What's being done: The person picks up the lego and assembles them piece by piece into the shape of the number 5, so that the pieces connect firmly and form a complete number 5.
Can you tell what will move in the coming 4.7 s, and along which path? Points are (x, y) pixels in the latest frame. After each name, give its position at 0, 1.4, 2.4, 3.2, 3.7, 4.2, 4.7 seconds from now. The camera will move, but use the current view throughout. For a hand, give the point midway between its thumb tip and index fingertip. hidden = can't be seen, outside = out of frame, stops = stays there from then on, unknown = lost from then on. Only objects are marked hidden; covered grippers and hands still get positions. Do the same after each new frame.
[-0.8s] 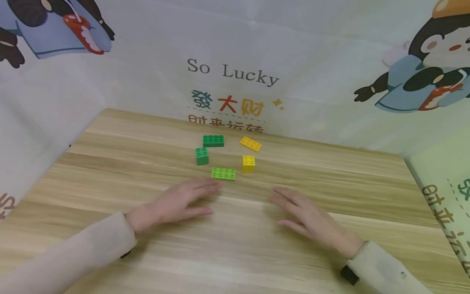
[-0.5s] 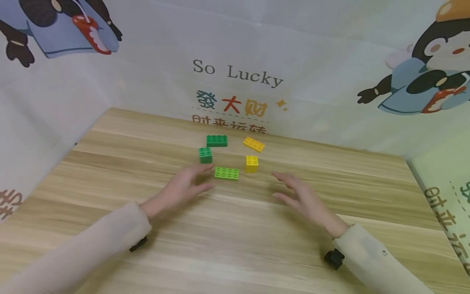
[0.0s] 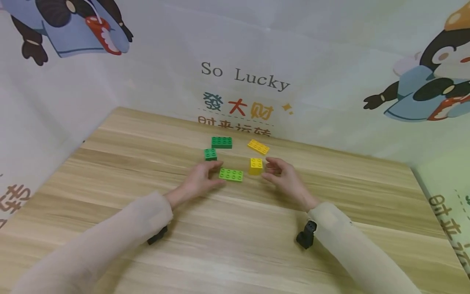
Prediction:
yellow square brick: (256, 167) (243, 166) (239, 169) stops
right hand: (257, 165) (239, 165) (235, 169) stops

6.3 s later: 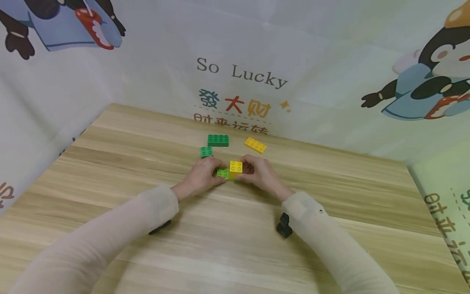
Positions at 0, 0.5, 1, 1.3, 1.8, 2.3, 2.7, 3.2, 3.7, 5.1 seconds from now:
long dark green brick: (218, 140) (218, 140) (218, 140) (218, 140) (218, 140) (220, 141) (220, 142) (220, 141) (217, 137) (229, 155)
left hand: (222, 172) (216, 167) (207, 140) (210, 136) (216, 135) (219, 138) (219, 140) (219, 140) (217, 135) (229, 155)

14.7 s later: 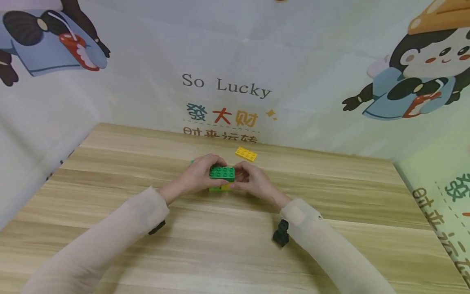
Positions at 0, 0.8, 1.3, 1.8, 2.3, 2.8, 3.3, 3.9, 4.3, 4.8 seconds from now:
dark green square brick: (192, 162) (192, 162) (198, 166) (198, 166) (199, 164) (204, 157) (215, 161) (218, 163) stops
left hand: (222, 172) (197, 162) (196, 163) (196, 165) (198, 162) (202, 155) (211, 159) (214, 162) stops

